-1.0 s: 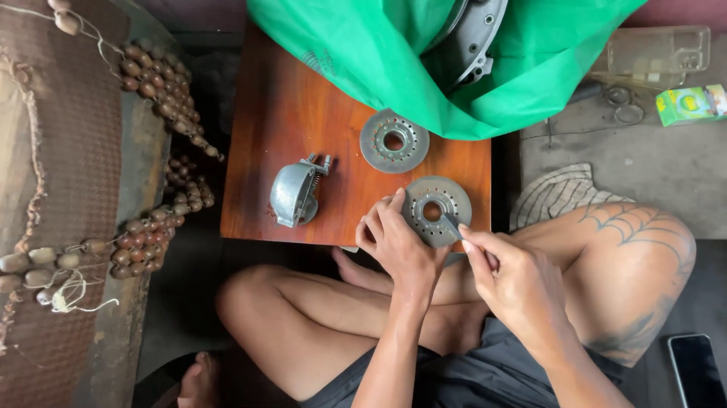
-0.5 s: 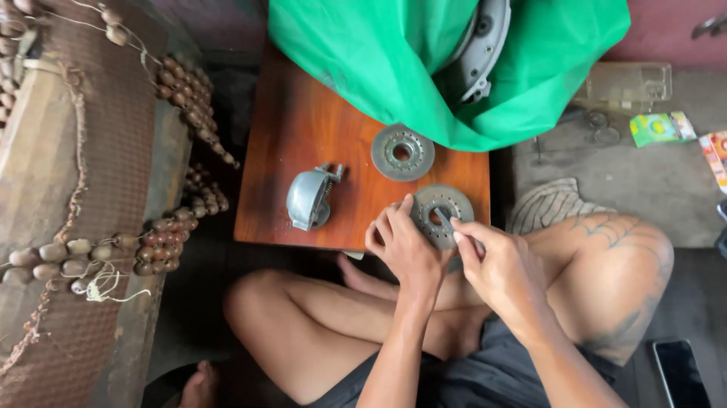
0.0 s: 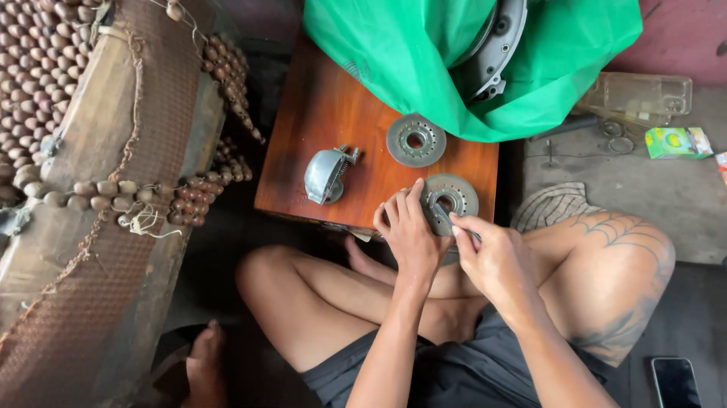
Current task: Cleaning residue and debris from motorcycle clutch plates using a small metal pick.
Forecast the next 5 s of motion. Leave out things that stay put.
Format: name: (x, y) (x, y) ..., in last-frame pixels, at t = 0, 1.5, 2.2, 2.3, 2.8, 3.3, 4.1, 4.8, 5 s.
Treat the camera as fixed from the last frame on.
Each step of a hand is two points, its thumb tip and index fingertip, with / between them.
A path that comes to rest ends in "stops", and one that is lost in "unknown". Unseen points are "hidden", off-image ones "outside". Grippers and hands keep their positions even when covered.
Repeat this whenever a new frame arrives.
small metal pick: (453, 222) (468, 220) (463, 217) (465, 220) (468, 216) (468, 219) (456, 220) (469, 221) (477, 219)
right hand: (459, 234)/(453, 229) (471, 228)/(469, 217) (467, 221)/(461, 212) (467, 229)/(462, 219) (472, 226)/(469, 221) (475, 229)/(468, 226) (464, 231)/(457, 227) (471, 232)/(467, 223) (477, 230)/(474, 219)

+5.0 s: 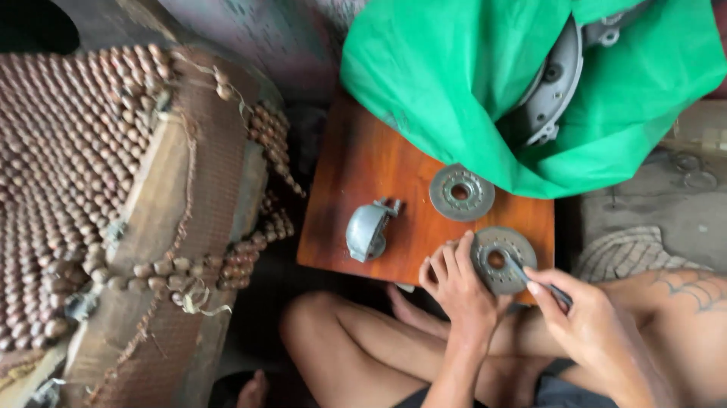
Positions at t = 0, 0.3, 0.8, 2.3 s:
small metal pick: (535, 280) (532, 282) (532, 283) (538, 255)
left hand: (510, 281)/(471, 233) (513, 281)/(472, 235) (488, 293)/(472, 235) (506, 286)/(482, 232)
right hand: (537, 293)/(531, 279) (541, 299)/(535, 284) (542, 301)/(533, 298) (553, 270)/(543, 272)

